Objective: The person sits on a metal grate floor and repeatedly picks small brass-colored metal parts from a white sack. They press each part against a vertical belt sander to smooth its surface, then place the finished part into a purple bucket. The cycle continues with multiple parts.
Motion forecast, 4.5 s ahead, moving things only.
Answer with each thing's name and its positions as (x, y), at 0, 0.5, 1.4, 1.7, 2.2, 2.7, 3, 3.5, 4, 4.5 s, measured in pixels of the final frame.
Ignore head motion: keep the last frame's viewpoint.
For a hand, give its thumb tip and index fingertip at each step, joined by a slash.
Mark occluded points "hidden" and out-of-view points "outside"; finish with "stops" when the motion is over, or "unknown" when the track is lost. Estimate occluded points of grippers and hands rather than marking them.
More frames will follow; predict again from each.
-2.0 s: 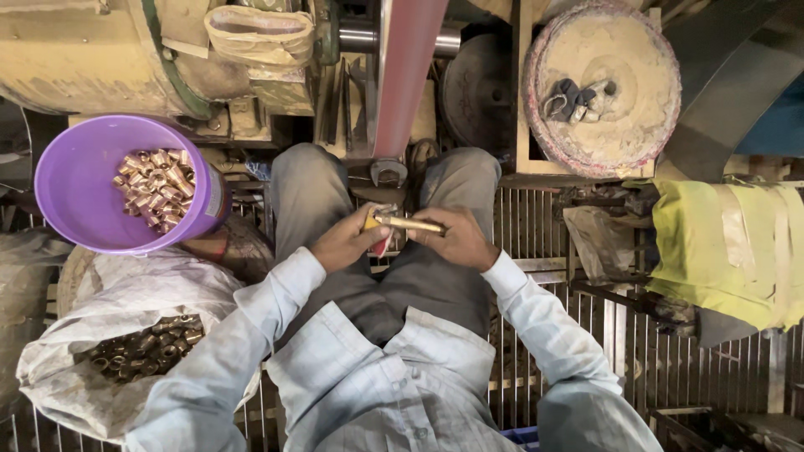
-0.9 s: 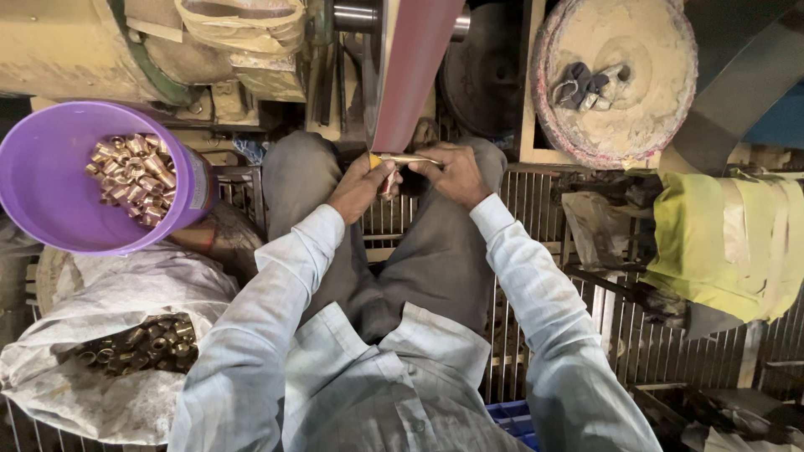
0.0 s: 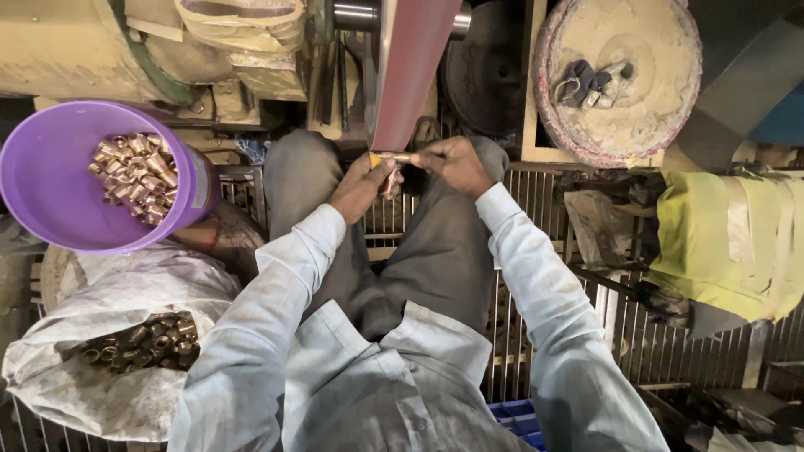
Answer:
long brass holding rod: (407, 157) (411, 160) (410, 193) (428, 186) (415, 164) (410, 158) (408, 157) (409, 161) (408, 160) (403, 160)
red and yellow worn pad: (383, 173) (385, 175) (381, 202) (384, 196) (386, 178) stops
small brass sleeve: (387, 156) (386, 157) (389, 188) (398, 181) (389, 160) stops
left hand: (391, 160)/(400, 160) (393, 167)/(400, 160) (396, 203)/(394, 181) (398, 189)/(402, 177) (396, 168)/(405, 163) stops
right hand: (413, 159)/(413, 156) (414, 169)/(418, 151) (427, 188)/(422, 206) (424, 197)/(429, 181) (419, 173)/(424, 157) (415, 164)/(415, 154) (414, 159)/(414, 152) (417, 171)/(419, 154) (414, 166)/(416, 152) (413, 158)/(419, 164)

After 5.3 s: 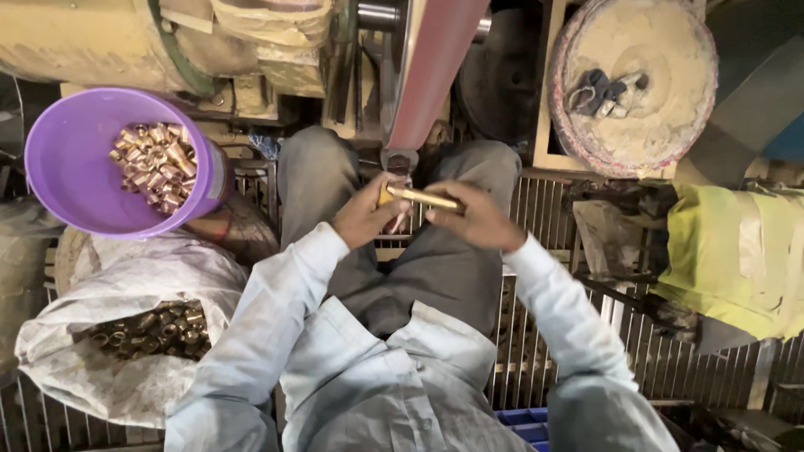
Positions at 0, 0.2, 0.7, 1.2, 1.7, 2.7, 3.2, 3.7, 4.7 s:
long brass holding rod: (430, 198) (422, 231) (419, 263) (403, 281) (387, 291) (402, 340) (382, 309) (386, 301) (334, 257)
red and yellow worn pad: (392, 211) (387, 236) (392, 279) (395, 264) (378, 283) (375, 290) (374, 292) (375, 291) (305, 249)
small brass sleeve: (397, 191) (394, 222) (394, 257) (383, 269) (372, 280) hidden hidden hidden (305, 245)
left hand: (405, 202)/(408, 185) (401, 235)/(405, 214) (396, 269)/(406, 246) (386, 256)/(394, 266) (359, 274)/(386, 276) (380, 314)/(382, 321) (365, 279)/(373, 291) (368, 270)/(378, 289) (279, 222)/(305, 227)
right hand: (431, 212)/(428, 195) (421, 240)/(427, 216) (424, 272)/(432, 253) (405, 295)/(413, 274) (407, 295)/(395, 313) (407, 326)/(400, 349) (386, 327)/(398, 311) (398, 308)/(393, 311) (324, 268)/(326, 252)

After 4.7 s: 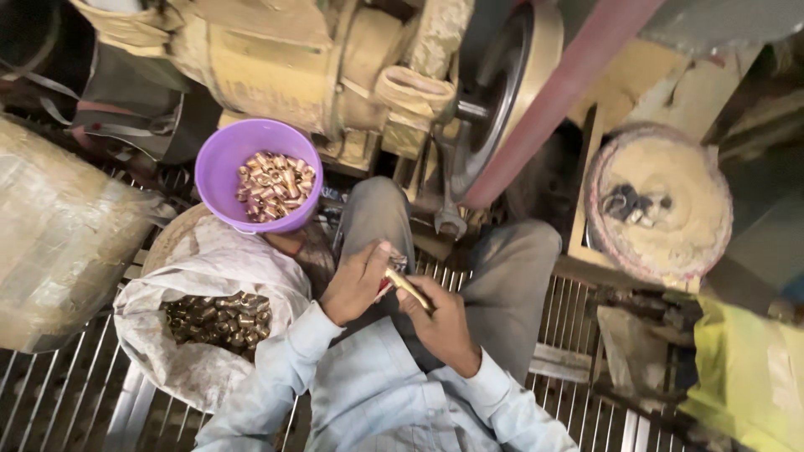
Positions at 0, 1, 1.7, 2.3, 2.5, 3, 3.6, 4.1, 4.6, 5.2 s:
long brass holding rod: (410, 289) (409, 304) (429, 334) (430, 343) (433, 346) (430, 339) (416, 332) (421, 346) (440, 335) (472, 321)
red and yellow worn pad: (387, 277) (372, 279) (394, 320) (395, 326) (394, 325) (404, 332) (407, 330) (414, 335) (408, 321) (434, 324)
small brass sleeve: (391, 272) (398, 289) (413, 322) (410, 327) (411, 330) (408, 324) (407, 324) (412, 338) (426, 318) (445, 307)
left hand: (379, 248)/(390, 262) (360, 252)/(384, 261) (390, 291)/(415, 298) (397, 300)/(406, 308) (389, 295)/(401, 305) (400, 301)/(412, 314) (399, 304)/(408, 318) (408, 310)/(416, 323) (398, 292)/(416, 297) (434, 303)/(446, 301)
right hand: (403, 292)/(404, 283) (425, 310)/(403, 320) (444, 348)/(424, 356) (427, 357)/(420, 347) (428, 361)/(427, 339) (432, 352)/(440, 325) (434, 350)/(431, 324) (435, 357)/(415, 347) (454, 340)/(430, 345) (467, 327)/(473, 309)

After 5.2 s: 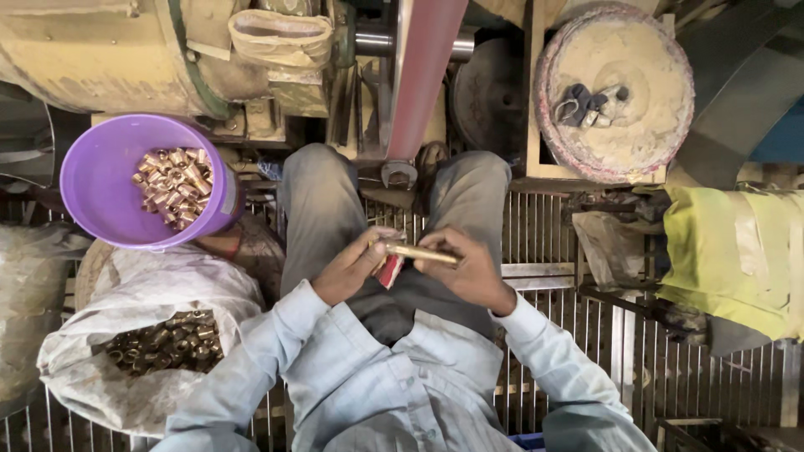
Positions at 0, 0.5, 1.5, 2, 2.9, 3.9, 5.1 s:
long brass holding rod: (427, 255) (414, 185) (411, 169) (414, 170) (414, 168) (416, 167) (410, 166)
red and yellow worn pad: (389, 267) (394, 204) (398, 189) (396, 188) stops
small brass sleeve: (394, 249) (391, 185) (392, 169) stops
left hand: (382, 246)/(398, 237) (391, 193)/(401, 184) (395, 174)/(402, 175) (395, 174)/(401, 176) (393, 174)/(400, 175) (394, 171)/(401, 184) (393, 174)/(398, 178)
right hand: (421, 265)/(423, 244) (424, 192)/(425, 175) (426, 169)/(424, 158) (425, 159)/(433, 179) (421, 176)/(421, 160) (419, 155)/(419, 178) (415, 174)/(419, 160)

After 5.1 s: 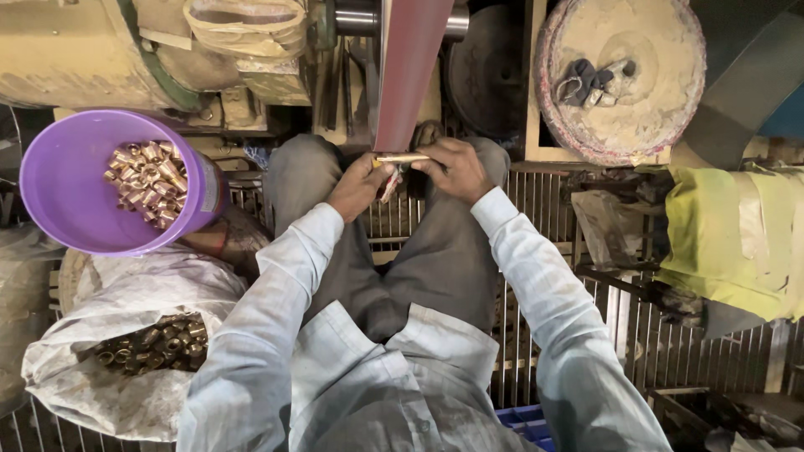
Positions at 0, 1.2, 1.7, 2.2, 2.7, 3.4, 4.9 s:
long brass holding rod: (408, 157) (413, 203) (407, 159) (418, 156) (420, 160) (412, 159) (337, 297)
red and yellow worn pad: (389, 182) (387, 221) (390, 184) (390, 182) (388, 183) (389, 182) (60, 299)
small brass sleeve: (383, 158) (390, 205) (385, 159) (388, 158) (386, 158) (384, 158) hidden
left hand: (391, 165)/(396, 169) (393, 214)/(396, 190) (392, 168)/(398, 165) (394, 165)/(399, 165) (391, 169)/(398, 163) (392, 165)/(397, 166) (23, 282)/(69, 279)
right hand: (415, 166)/(419, 151) (433, 206)/(425, 187) (419, 168)/(417, 147) (417, 159)/(417, 150) (415, 173)/(417, 154) (418, 146)/(421, 171) (355, 307)/(340, 310)

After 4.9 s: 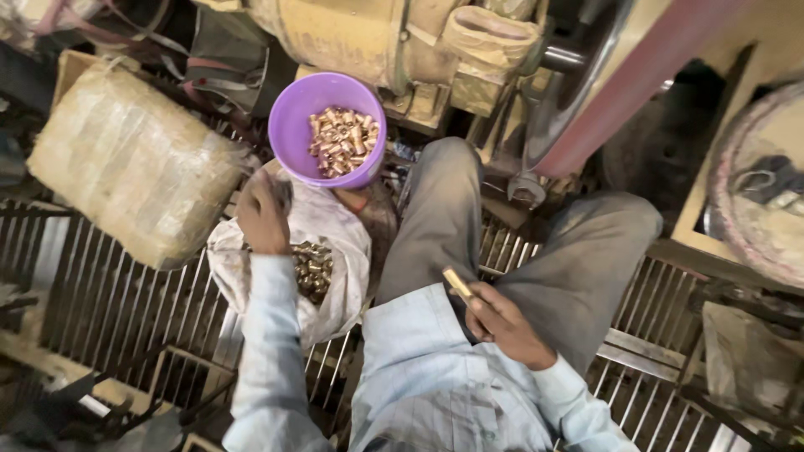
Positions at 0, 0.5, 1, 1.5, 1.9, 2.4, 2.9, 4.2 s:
long brass holding rod: (459, 285) (462, 291) (470, 299) (497, 303) (500, 297) (504, 295) (499, 289) (496, 297)
red and yellow worn pad: (268, 197) (284, 233) (299, 267) (446, 303) (462, 310) (469, 297) (436, 253) (464, 299)
small brass sleeve: hidden hidden (313, 251) (461, 281) (478, 280) (484, 276) (486, 274) (479, 282)
left hand: (258, 174)/(276, 186) (319, 268)/(313, 257) (309, 263)/(310, 246) (445, 288)/(464, 273) (461, 281)/(483, 271) (477, 278)/(491, 274) (431, 234)/(439, 219) (473, 274)/(478, 279)
right hand: (474, 299)/(455, 298) (465, 310)/(455, 301) (476, 311)/(461, 307) (494, 318)/(505, 292) (498, 311)/(510, 289) (496, 308)/(503, 283) (512, 304)/(490, 298) (490, 310)/(496, 290)

